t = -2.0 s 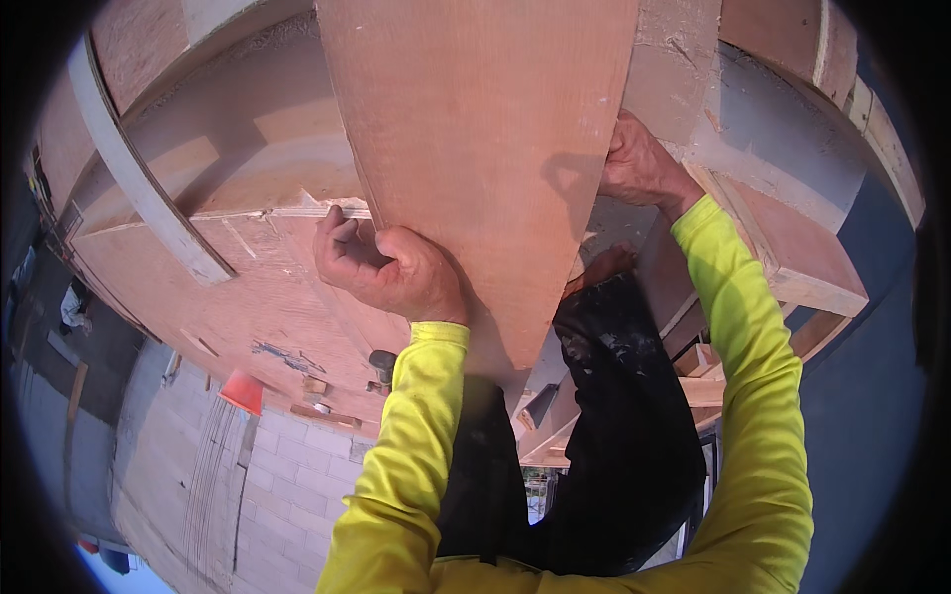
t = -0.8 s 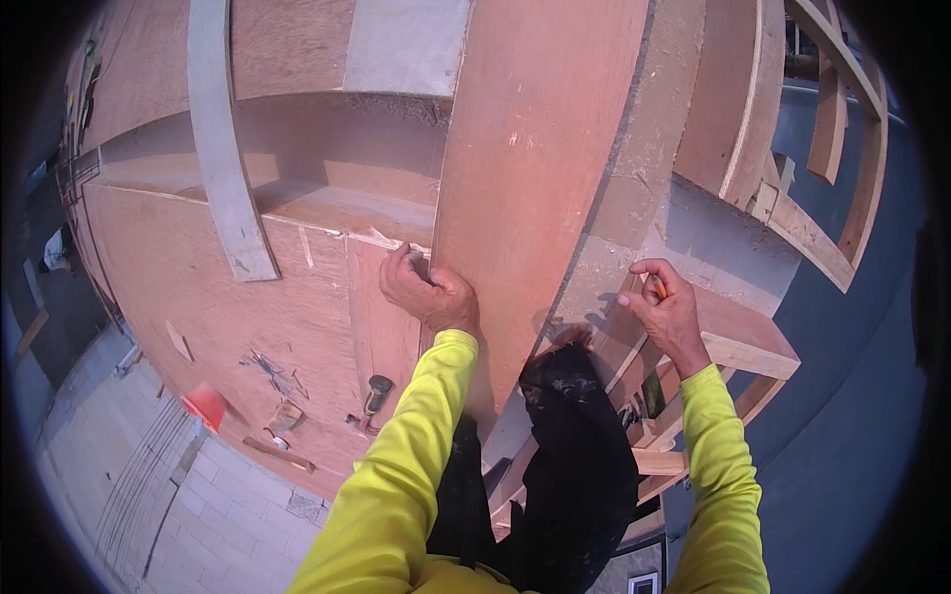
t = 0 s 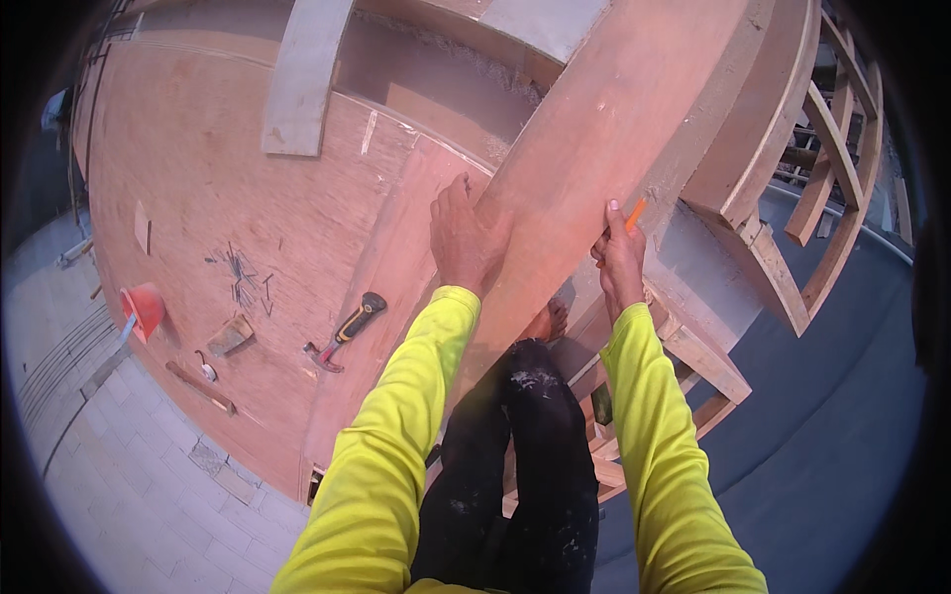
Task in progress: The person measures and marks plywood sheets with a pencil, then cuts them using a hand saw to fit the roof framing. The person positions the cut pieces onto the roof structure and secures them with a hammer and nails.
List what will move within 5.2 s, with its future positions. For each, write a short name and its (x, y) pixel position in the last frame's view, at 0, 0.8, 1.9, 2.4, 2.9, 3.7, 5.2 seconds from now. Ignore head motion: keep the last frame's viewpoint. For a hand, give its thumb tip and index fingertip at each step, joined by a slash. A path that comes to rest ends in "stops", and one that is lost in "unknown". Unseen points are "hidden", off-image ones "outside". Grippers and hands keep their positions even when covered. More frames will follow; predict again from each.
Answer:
long reddish plywood strip: (572, 171) (416, 216) (446, 234) (354, 289) (457, 143) stops
orange pencil: (635, 217) (608, 118) (204, 584) hidden hidden hidden hidden
hand saw with wooden handle: hidden hidden (385, 481) (385, 481) (385, 481) (405, 471) (350, 458)
left hand: (502, 207)/(469, 180) (388, 302)/(364, 277) (386, 387)/(399, 389) (335, 368)/(339, 366) (438, 435)/(444, 433) (453, 444)/(437, 448) (221, 547)/(220, 537)
right hand: (613, 194)/(605, 214) (568, 119)/(557, 131) outside/(210, 530) unknown

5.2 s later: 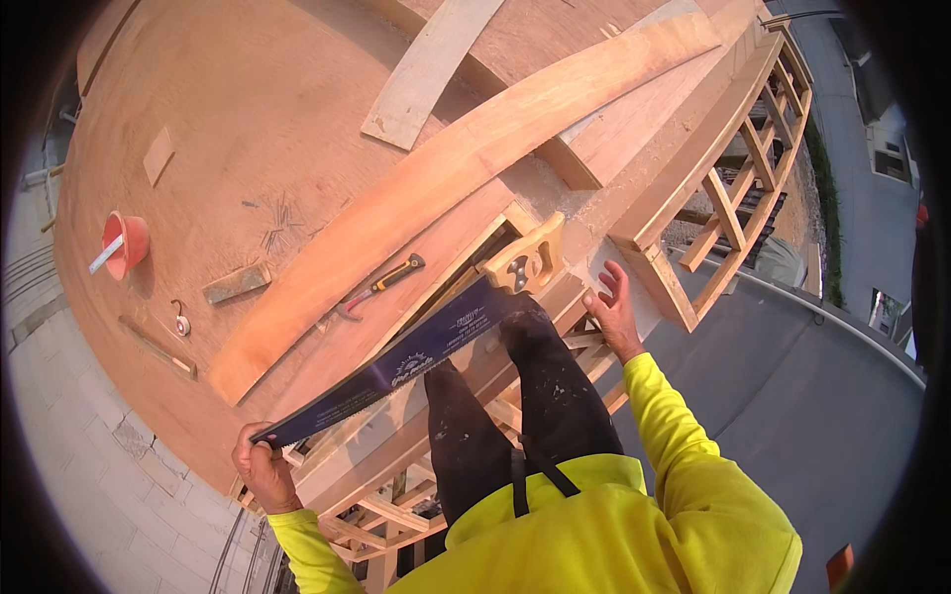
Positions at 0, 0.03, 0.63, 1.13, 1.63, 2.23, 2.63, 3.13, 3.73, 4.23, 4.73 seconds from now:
long reddish plywood strip: (431, 175) (431, 175) (431, 175) (482, 134) (483, 147) (482, 156) (474, 162) (473, 163) (473, 162) (477, 154) (470, 161)
hand saw with wooden handle: (431, 339) (440, 335) (606, 225) (613, 137) (539, 136) (520, 135) (515, 140) (515, 144) (506, 133) (484, 104) (494, 127)
left hand: (268, 450)/(274, 433) (268, 439)/(275, 422) (366, 190)/(395, 185) (431, 139)/(419, 137) (443, 144)/(440, 128) (449, 134)/(403, 125) (444, 141)/(403, 127) (444, 138)/(399, 131) (445, 141)/(401, 133) (440, 146)/(400, 136) (435, 132)/(395, 124)
right hand: (571, 313)/(588, 270) (590, 296)/(606, 260) (680, 281)/(663, 274) (672, 275)/(672, 257) (598, 245)/(596, 224) (578, 232)/(575, 209) (562, 228)/(567, 204) (564, 227)/(569, 207) (542, 206)/(541, 183) (520, 184)/(523, 166) (530, 196)/(532, 180)

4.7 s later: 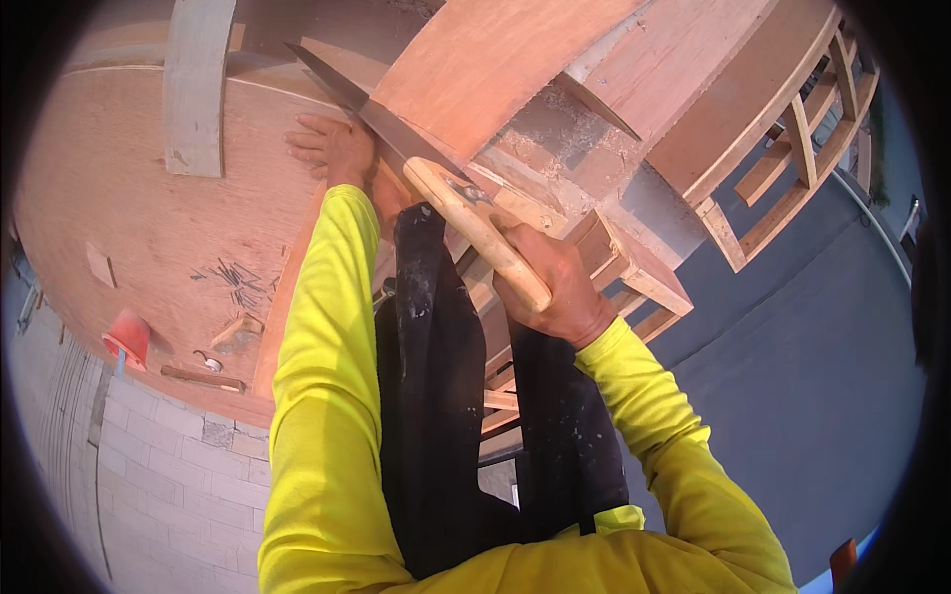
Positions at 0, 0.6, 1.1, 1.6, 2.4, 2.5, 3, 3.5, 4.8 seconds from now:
long reddish plywood strip: (423, 119) (425, 113) (430, 109) (432, 105) (438, 105) (423, 118) (411, 126) (405, 152) (405, 155)
hand saw with wooden handle: (419, 160) (506, 233) (451, 151) (441, 139) (448, 137) (465, 181) (522, 245) (564, 282) (569, 278)
right hand: (512, 285)/(513, 257) (571, 355)/(575, 339) (524, 281)/(524, 252) (515, 282)/(514, 249) (514, 277)/(516, 249) (539, 313)/(538, 288) (576, 365)/(569, 341) (620, 389)/(624, 380) (618, 369)/(623, 352)

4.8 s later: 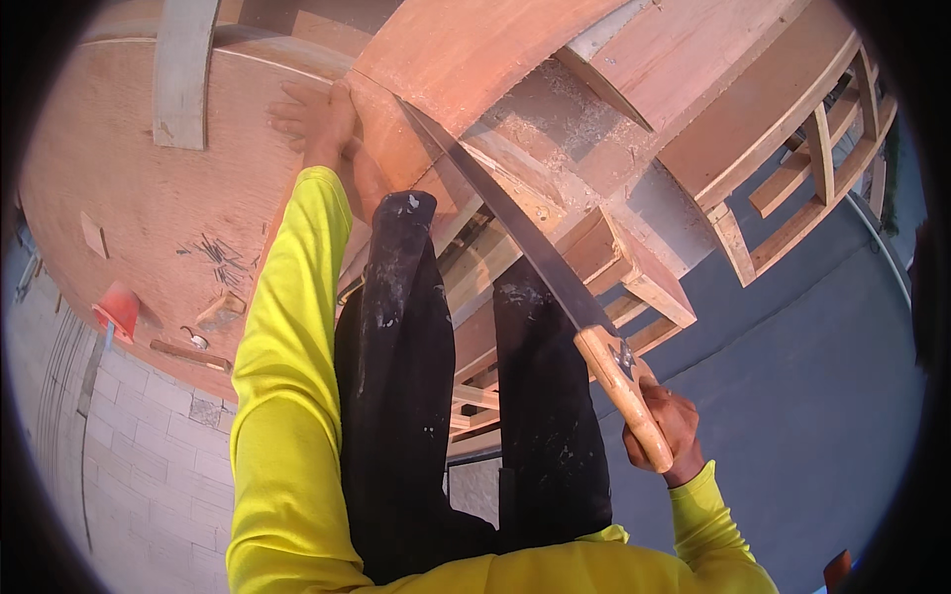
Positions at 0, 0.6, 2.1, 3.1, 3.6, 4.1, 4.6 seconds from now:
long reddish plywood strip: (401, 134) (417, 133) (359, 184) (327, 233) (310, 319) (445, 378) (445, 301)
hand saw with wooden handle: (553, 270) (476, 166) (591, 103) outside stops
left hand: (339, 78)/(280, 90) (360, 74)/(297, 81) (346, 82)/(286, 88) (391, 365)/(349, 362) (307, 342)/(285, 343) (406, 377)/(397, 371) (414, 357)/(399, 364)
right hand: (609, 383)/(616, 364) (549, 289)/(555, 267) (641, 269)/(655, 260) (450, 117)/(463, 114) (453, 214)/(435, 200) (594, 219)/(598, 202) (555, 168)/(580, 125)

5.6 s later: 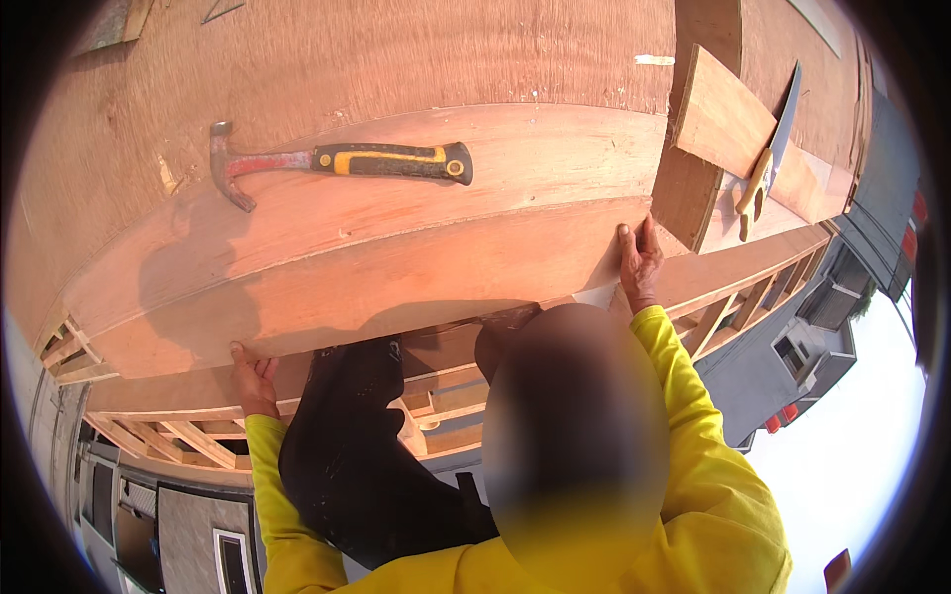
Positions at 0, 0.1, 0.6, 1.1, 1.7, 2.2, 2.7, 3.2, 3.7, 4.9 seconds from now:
long reddish plywood strip: (401, 272) (407, 275) (438, 235) (465, 210) (341, 247) (218, 291) (217, 300) (325, 226) (351, 231) (382, 276)
left hand: (228, 341)/(246, 341) (221, 345)/(239, 346) (196, 317)/(216, 319) (183, 279)/(198, 287) (228, 305)/(241, 304) (250, 318)/(262, 316) (228, 273)/(179, 297) (226, 246)/(174, 286) (237, 229)/(167, 238) (233, 258)/(166, 253)
right hand: (619, 227)/(640, 211) (616, 226)/(638, 209) (609, 221)/(624, 199) (588, 255)/(603, 234) (624, 236)/(626, 213) (609, 192)/(612, 172) (606, 180)/(608, 162) (620, 193)/(621, 174) (623, 202)/(623, 185) (604, 207)/(616, 195)

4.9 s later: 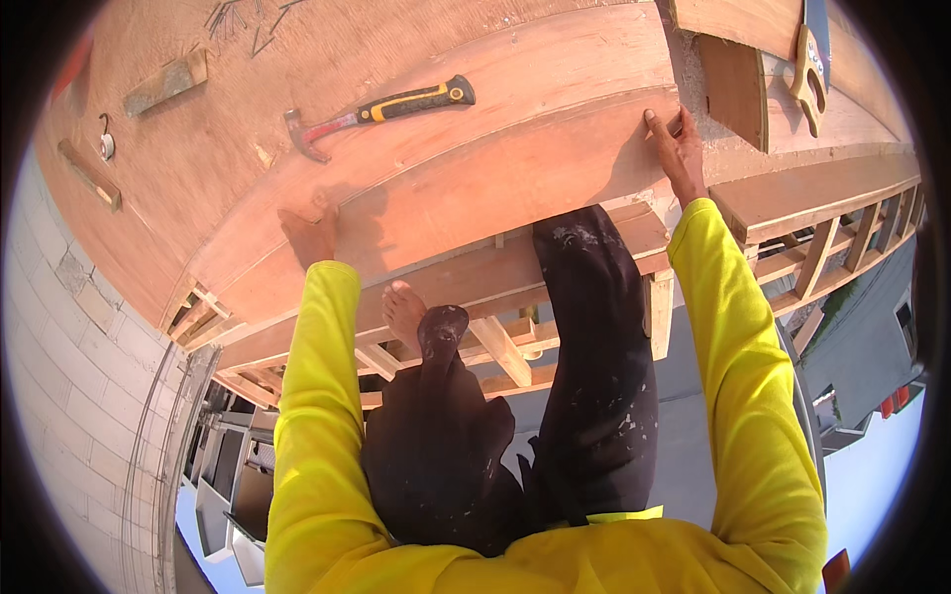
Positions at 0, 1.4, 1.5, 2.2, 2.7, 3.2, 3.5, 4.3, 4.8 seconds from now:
long reddish plywood strip: (453, 200) (511, 137) (511, 137) (511, 137) (511, 137) (511, 137) (511, 137) (537, 109) (551, 99)
orange pencil: hidden hidden hidden hidden hidden hidden (612, 463) (628, 147) (632, 126)
left hand: (335, 207)/(279, 212) (575, 95)/(614, 25) (571, 88)/(614, 20) (602, 55)/outside (599, 86)/(634, 23) (657, 131)/(675, 123) (653, 136)/(670, 125) (670, 127)/(682, 111) (670, 126)/(683, 109)
right hand: (648, 113)/(667, 103) (477, 284)/(474, 276) (446, 290)/(444, 283) (427, 233)/(435, 244) (448, 352)/(447, 354) (582, 512)/(603, 496) (615, 418)/(626, 402) (618, 160)/(618, 146) (639, 137)/(626, 132)

